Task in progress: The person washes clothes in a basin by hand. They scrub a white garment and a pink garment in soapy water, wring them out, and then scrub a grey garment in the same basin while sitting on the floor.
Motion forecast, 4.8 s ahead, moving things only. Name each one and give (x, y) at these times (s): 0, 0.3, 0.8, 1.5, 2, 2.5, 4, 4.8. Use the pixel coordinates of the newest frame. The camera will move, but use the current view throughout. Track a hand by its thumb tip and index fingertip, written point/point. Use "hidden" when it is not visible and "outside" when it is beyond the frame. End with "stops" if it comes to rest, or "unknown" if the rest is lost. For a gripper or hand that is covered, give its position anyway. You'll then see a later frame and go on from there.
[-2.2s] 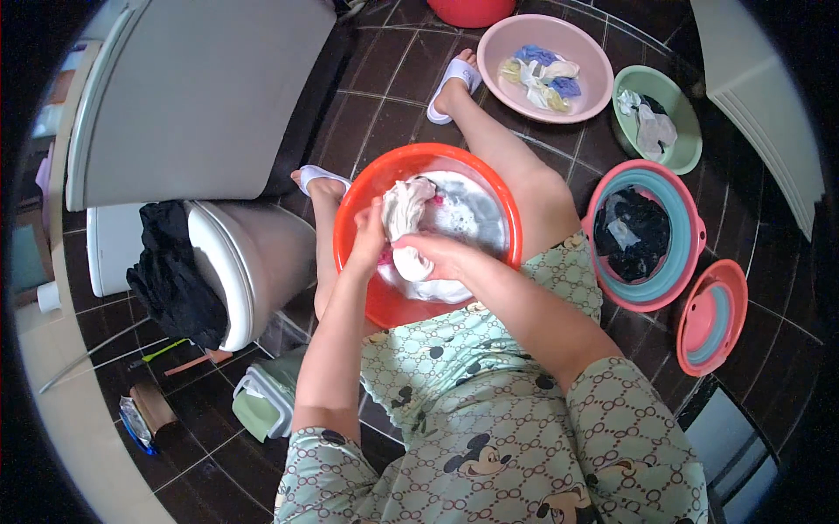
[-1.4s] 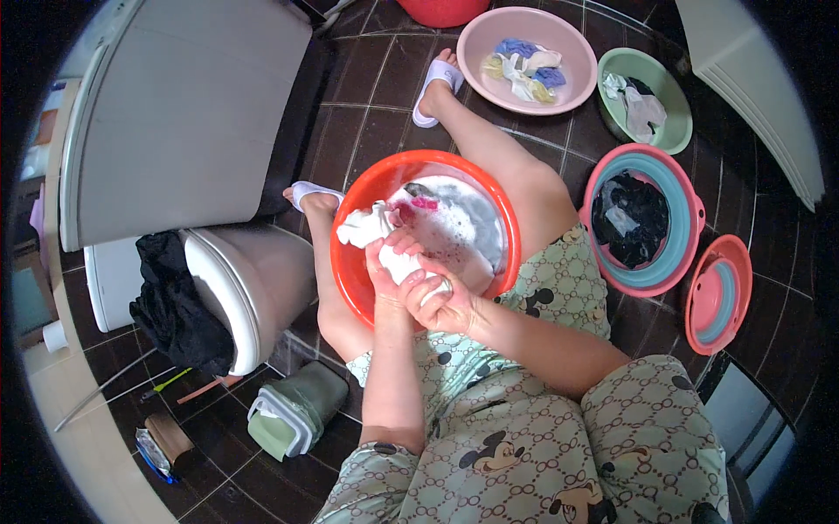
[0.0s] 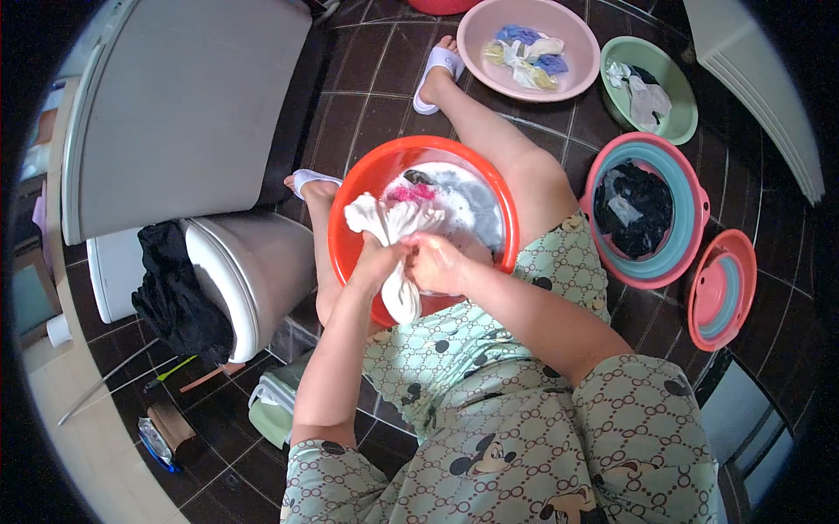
white garment: (393, 246) (409, 253) (409, 274) (411, 273) (403, 282) (402, 279) (418, 287) (450, 199)
left hand: (408, 247)/(390, 223) (365, 244)/(385, 235) (344, 245)/(366, 214) (392, 218)/(386, 206) (359, 201)/(376, 210) (344, 242)/(362, 211) (398, 210)/(393, 214) (368, 142)/(403, 137)
right hand: (399, 240)/(387, 250) (398, 221)/(382, 238) (413, 250)/(376, 260) (379, 265)/(376, 251) (361, 251)/(355, 279) (392, 217)/(344, 227) (384, 266)/(391, 269) (439, 197)/(429, 171)

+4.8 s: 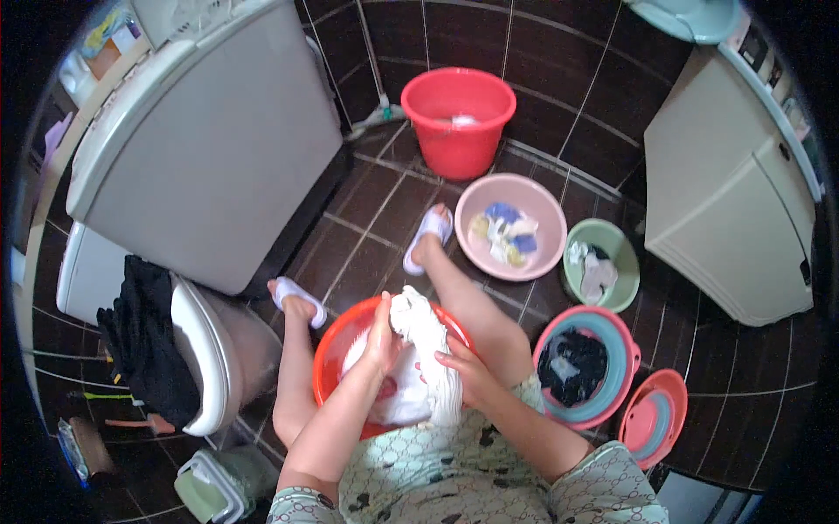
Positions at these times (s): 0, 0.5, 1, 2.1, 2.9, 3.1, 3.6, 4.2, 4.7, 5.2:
white garment: (431, 351) (461, 110) (461, 110) hidden hidden hidden hidden hidden hidden hidden
pink garment: (400, 344) (400, 344) hidden (384, 367) (358, 378) stops
grey garment: (447, 363) (447, 363) hidden hidden (396, 378) (373, 362) (385, 348) (390, 353) (400, 355) (411, 357)
left hand: (384, 291)/(408, 293) (392, 216)/(406, 213) (381, 346)/(381, 337) (368, 369)/(366, 365) (369, 373)/(378, 365) (355, 364)/(363, 344) (354, 353)/(359, 345) (390, 358)/(379, 354) (392, 366)/(379, 357) (391, 368)/(379, 360)
right hand: (434, 352)/(425, 328) (464, 159)/(435, 166) (408, 329)/(398, 326) (397, 350)/(399, 341) (375, 406)/(358, 386) (400, 377)/(389, 326) (405, 345)/(413, 319) (406, 360)/(403, 336) (400, 376)/(395, 355) (409, 436)/(410, 429)

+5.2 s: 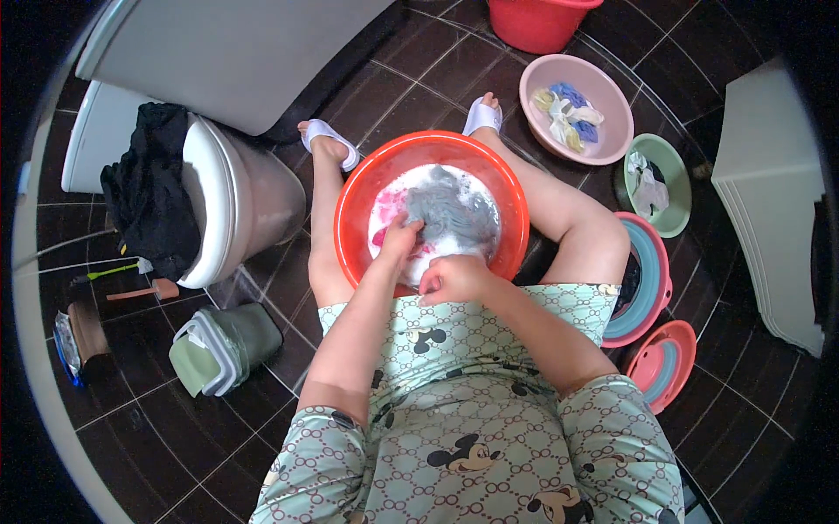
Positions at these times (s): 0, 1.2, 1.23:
right hand: (430, 301)/(432, 293) (490, 262)/(484, 264) (493, 261)/(485, 264)

